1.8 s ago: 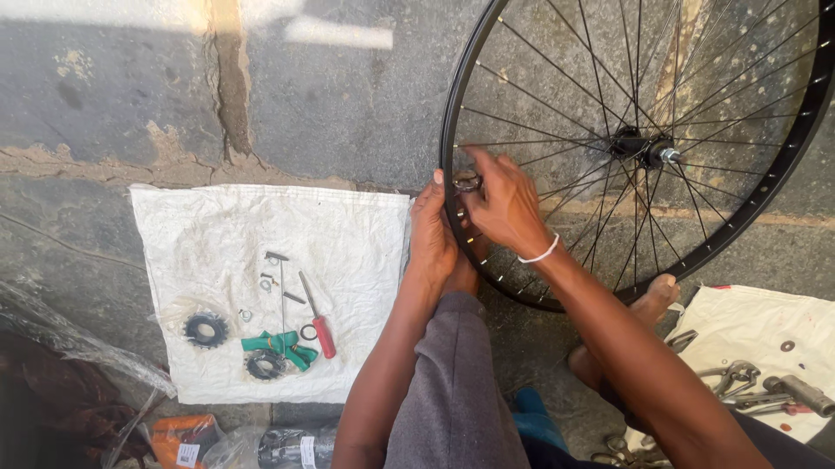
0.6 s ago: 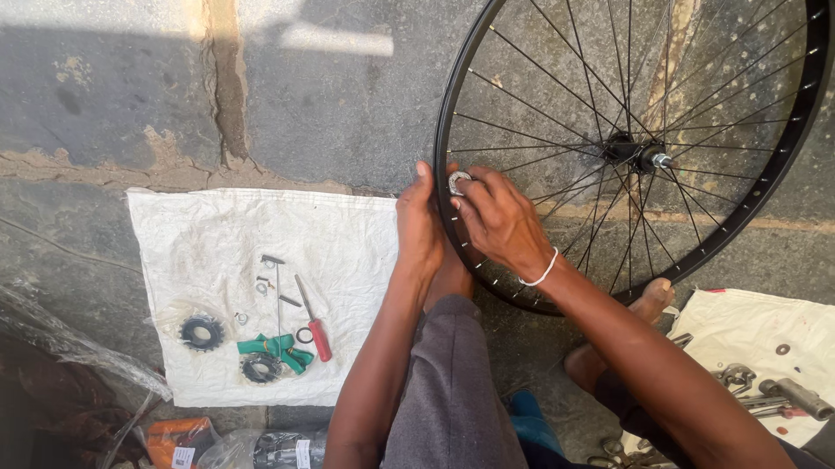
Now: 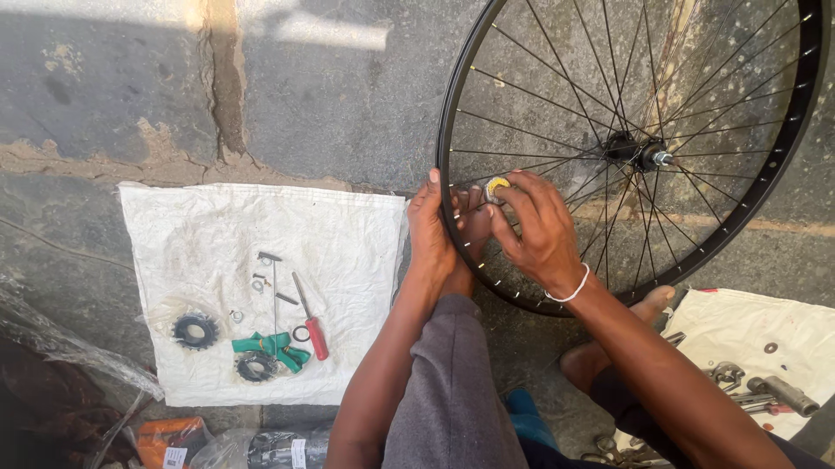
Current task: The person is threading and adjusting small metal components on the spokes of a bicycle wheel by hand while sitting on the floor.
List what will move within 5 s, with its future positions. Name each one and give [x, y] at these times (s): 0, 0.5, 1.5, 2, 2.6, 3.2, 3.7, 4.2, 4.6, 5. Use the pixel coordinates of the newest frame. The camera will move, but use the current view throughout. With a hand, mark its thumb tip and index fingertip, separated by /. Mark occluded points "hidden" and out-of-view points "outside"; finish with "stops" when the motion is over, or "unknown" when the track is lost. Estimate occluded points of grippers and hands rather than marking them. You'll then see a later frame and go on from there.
round metal spoke wrench: [496, 190] [461, 190] [462, 185] [466, 185] [458, 187] [465, 182] [494, 178] [463, 188] stops
left hand: [431, 170]/[446, 189] [431, 178]/[455, 184] [433, 177]/[455, 183] [433, 182]/[453, 177] [435, 179]/[457, 180] [433, 171]/[455, 174] [436, 167]/[448, 180] stops
right hand: [493, 206]/[502, 185] [466, 201]/[466, 181] [466, 197]/[465, 180] [469, 208]/[466, 167] [466, 196]/[472, 183] [461, 200]/[466, 179] [483, 185]/[491, 164] [476, 199]/[471, 167] [465, 201]/[463, 171] [465, 204]/[464, 178]

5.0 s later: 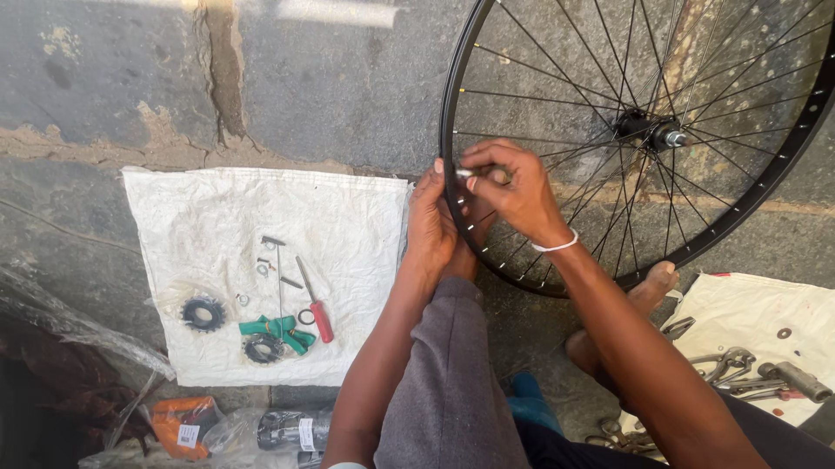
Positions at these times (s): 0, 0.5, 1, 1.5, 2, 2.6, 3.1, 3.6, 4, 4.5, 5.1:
round metal spoke wrench: [465, 173] [466, 166] [466, 167] [462, 171] [462, 166] [464, 166] [491, 174] [467, 175] stops
left hand: [436, 164]/[451, 165] [437, 163]/[456, 165] [435, 163]/[457, 157] [433, 159]/[455, 159] [433, 165]/[457, 162] [410, 125]/[449, 140] [434, 158]/[452, 171] [433, 161]/[454, 166] stops
right hand: [468, 187]/[467, 160] [471, 183]/[476, 168] [472, 179]/[472, 154] [469, 175]/[474, 158] [461, 184]/[471, 171] [462, 187]/[472, 168] [488, 181]/[499, 153] [473, 188]/[476, 145] [463, 193]/[465, 169] [482, 183]/[477, 145] [472, 182]/[472, 166]

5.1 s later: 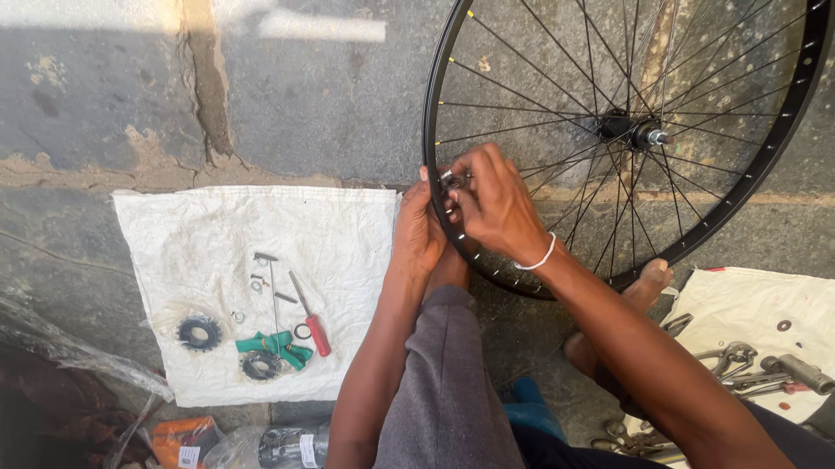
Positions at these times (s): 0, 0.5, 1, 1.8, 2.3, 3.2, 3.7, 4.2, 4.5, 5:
round metal spoke wrench: [453, 179] [446, 177] [476, 165] [450, 176] [451, 169] [449, 173] [445, 168] [448, 172] [473, 165] [456, 162]
left hand: [421, 173]/[447, 174] [408, 160]/[433, 161] [417, 163]/[444, 181] [418, 166]/[438, 168] [419, 166]/[442, 167] [419, 168]/[436, 169] [417, 162]/[440, 162] [404, 132]/[435, 144] [416, 146]/[437, 158] [419, 160]/[440, 170]
right hand: [460, 189]/[459, 173] [452, 188]/[451, 164] [472, 174]/[472, 153] [450, 191]/[445, 165] [456, 176]/[452, 139] [456, 183]/[446, 145] [455, 180]/[454, 167] [446, 177]/[452, 162] [470, 175]/[472, 165] [463, 185]/[459, 152]

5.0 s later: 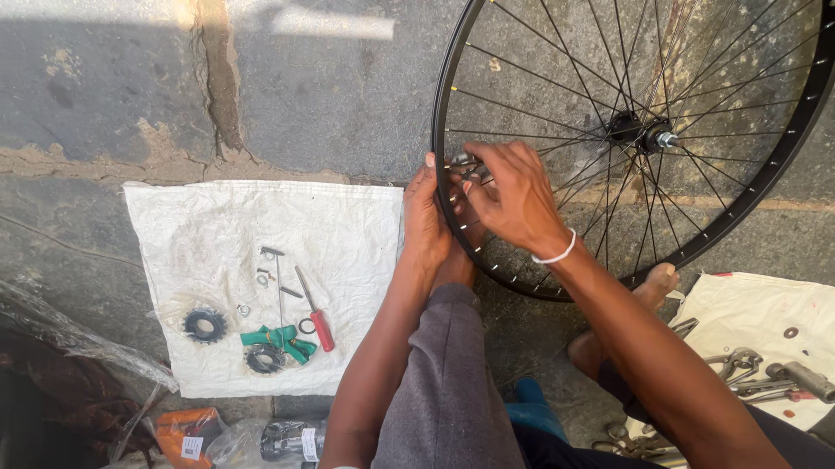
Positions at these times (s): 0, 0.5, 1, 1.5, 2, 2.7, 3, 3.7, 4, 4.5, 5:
left hand: [426, 159]/[447, 169] [425, 156]/[447, 162] [429, 157]/[452, 157] [428, 154]/[451, 158] [428, 153]/[448, 159] [426, 151]/[447, 158] [407, 133]/[445, 143] [424, 157]/[443, 165] stops

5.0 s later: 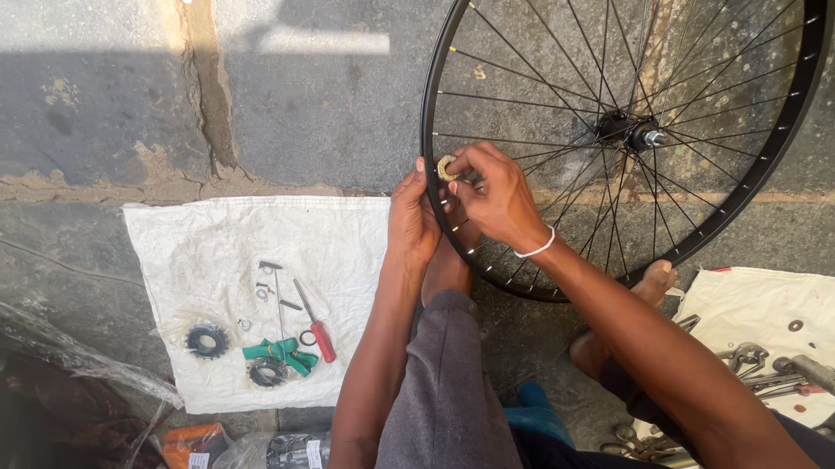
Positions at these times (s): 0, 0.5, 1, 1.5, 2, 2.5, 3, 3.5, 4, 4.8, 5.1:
left hand: [416, 163]/[435, 168] [417, 162]/[441, 164] [417, 159]/[436, 164] [418, 160]/[445, 161] [417, 162]/[440, 166] [418, 160]/[441, 162] [418, 161]/[438, 164] [415, 159]/[435, 163] [422, 139]/[438, 153] [420, 158]/[442, 165] [422, 160]/[448, 162]
right hand: [457, 183]/[459, 167] [454, 177]/[454, 164] [445, 182]/[454, 170] [452, 191]/[453, 169] [462, 178]/[452, 161] [450, 176]/[450, 157] [455, 175]/[457, 165] [446, 163]/[451, 162] [454, 175]/[463, 172] [461, 190]/[458, 155] [455, 177]/[459, 148]

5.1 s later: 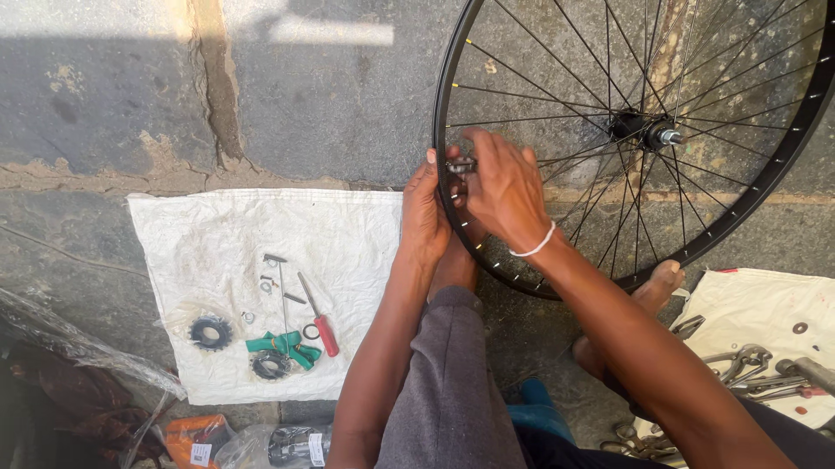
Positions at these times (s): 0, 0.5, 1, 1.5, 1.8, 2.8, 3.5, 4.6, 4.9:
right hand: [463, 173]/[467, 143] [466, 176]/[463, 141] [464, 174]/[470, 154] [459, 178]/[466, 164] [466, 173]/[470, 160] [456, 184]/[463, 162] [466, 177]/[462, 153] [465, 176]/[452, 144] [465, 171]/[464, 156]

